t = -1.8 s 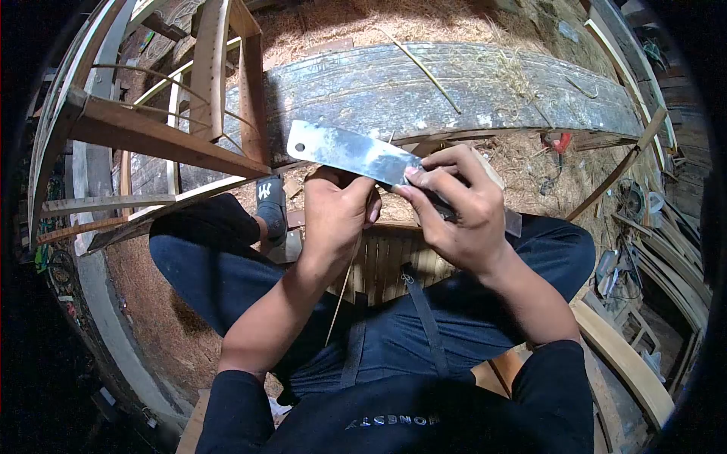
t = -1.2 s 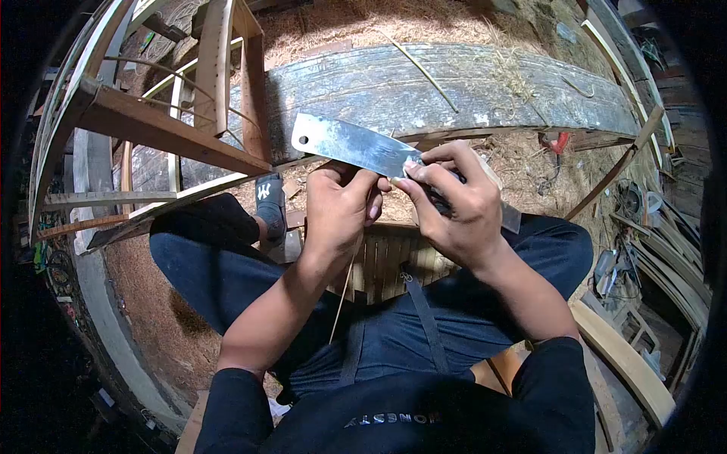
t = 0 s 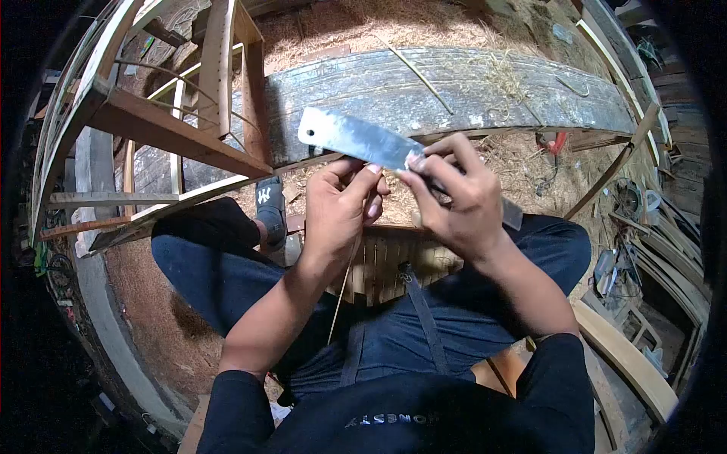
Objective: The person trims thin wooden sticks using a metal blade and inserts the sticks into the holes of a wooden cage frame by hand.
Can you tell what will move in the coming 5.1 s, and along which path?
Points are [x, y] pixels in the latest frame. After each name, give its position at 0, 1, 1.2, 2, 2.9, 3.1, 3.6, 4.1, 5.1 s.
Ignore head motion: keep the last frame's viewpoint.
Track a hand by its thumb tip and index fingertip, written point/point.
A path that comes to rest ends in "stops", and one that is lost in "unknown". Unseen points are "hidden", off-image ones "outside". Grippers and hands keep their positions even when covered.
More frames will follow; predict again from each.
metal blade with dark handle: [396, 152] [393, 155] [392, 157] hidden [374, 161] [378, 152] [374, 159] stops
thin wooden stick: [360, 236] [359, 236] [360, 237] [363, 220] [363, 226] [364, 226] [364, 224] stops
left hand: [376, 167]/[383, 173] [375, 163]/[381, 169] [375, 164]/[380, 170] [385, 165]/[390, 152] [381, 178]/[387, 180] [379, 175]/[386, 175] [378, 171]/[383, 175] stops
right hand: [409, 178]/[420, 169] [405, 180]/[419, 175] [405, 181]/[417, 177] [430, 146]/[435, 145] [411, 200]/[402, 155] [417, 192]/[408, 147] [413, 198]/[403, 154] [406, 201]/[396, 160] [412, 203]/[396, 162]

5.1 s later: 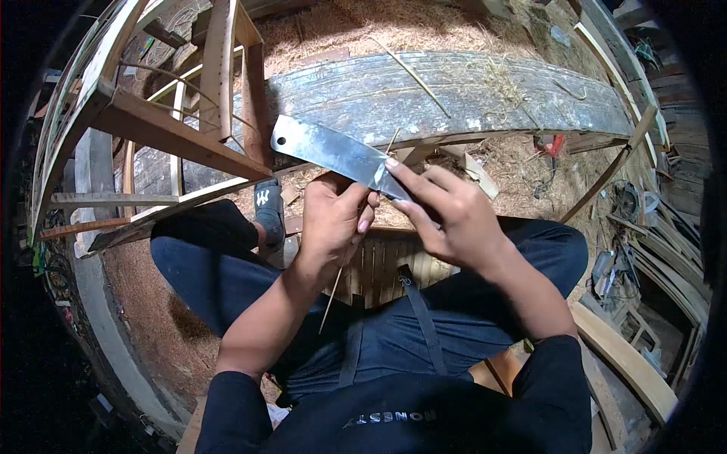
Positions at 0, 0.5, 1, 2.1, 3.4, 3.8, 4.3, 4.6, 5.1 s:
metal blade with dark handle: [369, 167] [375, 160] [377, 156] [377, 159] [384, 152] [398, 138] [374, 167] [371, 170] [375, 164]
thin wooden stick: [357, 227] [357, 227] [356, 227] [361, 212] [356, 215] [355, 214] [359, 210] [367, 197] [365, 197]
right hand: [410, 206]/[395, 165] [414, 199]/[400, 157] [411, 198]/[402, 156] [414, 200]/[402, 157] [419, 188]/[410, 149] [429, 178]/[425, 139] [415, 201]/[401, 159] [407, 210]/[395, 168] [413, 203]/[399, 159]

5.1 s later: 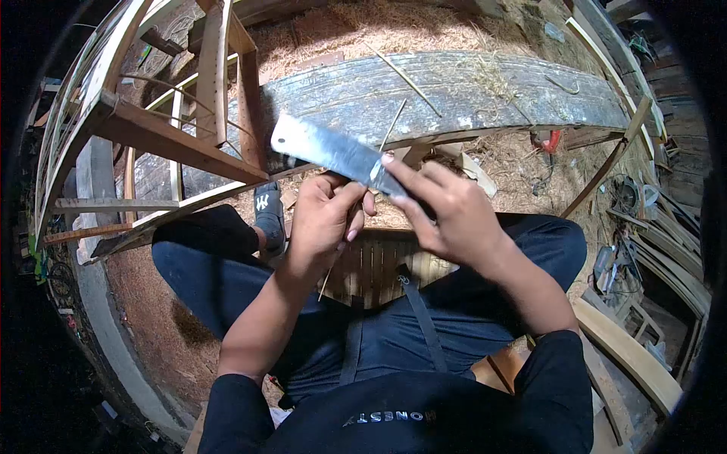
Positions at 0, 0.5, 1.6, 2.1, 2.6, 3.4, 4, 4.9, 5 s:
metal blade with dark handle: [367, 165] [375, 154] [377, 154] [391, 136] [417, 107] [452, 109] [482, 91] [366, 164] [363, 173]
thin wooden stick: [359, 197] [358, 199] [357, 199] [354, 208] [343, 215] [376, 210] [348, 194] [358, 177] [361, 175]
left hand: [362, 175]/[373, 182] [364, 179]/[377, 185] [366, 180]/[379, 183] [359, 192]/[375, 193] [348, 197]/[363, 199] [377, 209]/[384, 206] [356, 185]/[372, 179] [351, 184]/[362, 185] [352, 182]/[363, 187]
right hand: [406, 202]/[390, 159] [415, 191]/[403, 147] [414, 191]/[403, 152] [425, 173]/[419, 134] [439, 152]/[438, 118] [420, 138]/[418, 159] [474, 107]/[446, 111] [401, 198]/[402, 171] [404, 203]/[399, 178]

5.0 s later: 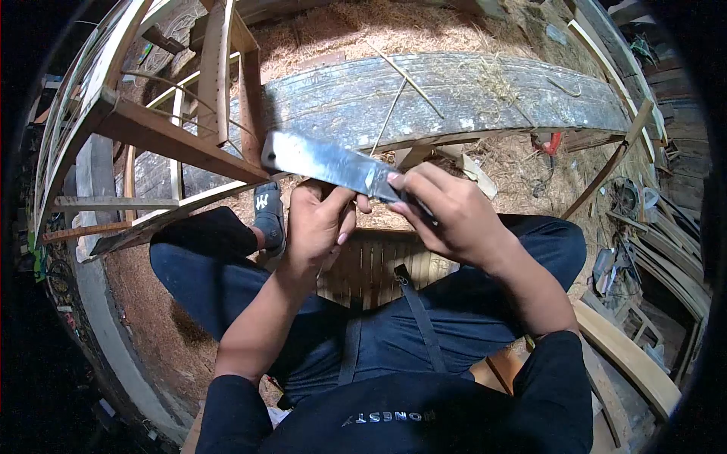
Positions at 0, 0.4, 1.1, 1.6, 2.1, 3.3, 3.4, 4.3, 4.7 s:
metal blade with dark handle: [365, 174] [370, 163] [372, 168] [376, 159] [403, 130] [391, 146] [378, 167] [400, 138] [388, 154]
thin wooden stick: [362, 176] [362, 178] [363, 184] [361, 188] [360, 194] [358, 193] [356, 196] stops
left hand: [354, 183]/[364, 187] [354, 181]/[367, 183] [354, 184]/[367, 191] [351, 190]/[368, 183] [349, 197]/[366, 188] [361, 176]/[373, 186] [362, 178]/[373, 189] [357, 190]/[368, 199] [359, 191]/[368, 201]
right hand: [406, 205]/[401, 179] [403, 197]/[406, 174] [404, 197]/[408, 176] [409, 193]/[413, 171] [429, 166]/[434, 149] [421, 185]/[425, 162] [414, 204]/[415, 180] [425, 175]/[431, 152] [421, 185]/[427, 163]

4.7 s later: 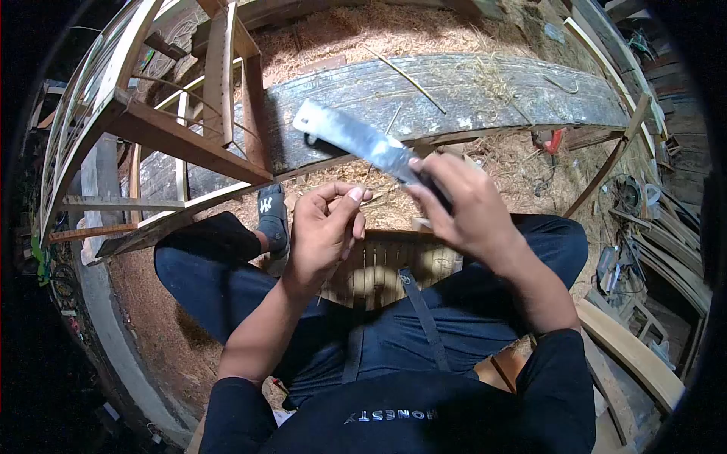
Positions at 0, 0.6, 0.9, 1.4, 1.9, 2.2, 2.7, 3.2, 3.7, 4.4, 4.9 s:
metal blade with dark handle: [387, 153] [376, 168] [378, 159] [381, 153] [372, 171] [380, 157] [394, 137] [388, 145] [386, 150] [393, 141] [453, 88]
right hand: [420, 182]/[425, 161] [409, 206]/[408, 183] [407, 196]/[408, 175] [411, 188]/[414, 168] [406, 206]/[405, 182] [412, 189]/[416, 168] [421, 174]/[425, 154] [417, 177]/[421, 158] [414, 184]/[419, 163] [421, 177]/[425, 158] [441, 126]/[445, 113]

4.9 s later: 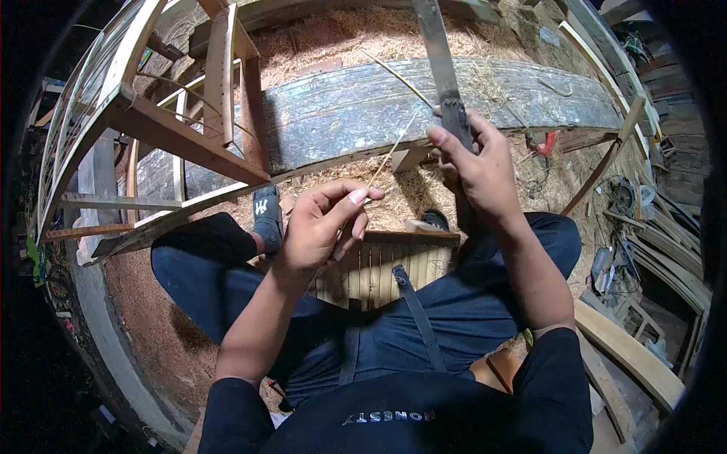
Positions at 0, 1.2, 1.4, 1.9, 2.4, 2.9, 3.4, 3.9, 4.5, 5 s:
metal blade with dark handle: [449, 91] [489, 97] [519, 89] [532, 94] [535, 107] [536, 107] [528, 96] [495, 109] [396, 157] [376, 163]
thin wooden stick: [361, 197] [378, 189] [395, 149] [392, 131] [404, 132] [407, 125] [381, 127] [370, 154] [345, 235] [348, 238]
left hand: [359, 190]/[378, 197] [364, 198]/[370, 201] [343, 186]/[344, 195] [323, 169]/[326, 162] [315, 169]/[339, 154] [295, 162]/[300, 141] [240, 173]/[251, 148] [308, 154]/[319, 124] [366, 170]/[368, 157] [366, 170]/[373, 172]
right hand: [436, 127]/[440, 115] [467, 100]/[460, 91] [493, 91]/[488, 86] [505, 89]/[507, 85] [507, 100]/[511, 96] [505, 108]/[510, 104] [492, 109]/[495, 104] [481, 126]/[473, 142] [426, 184]/[421, 145] [403, 197]/[394, 163]

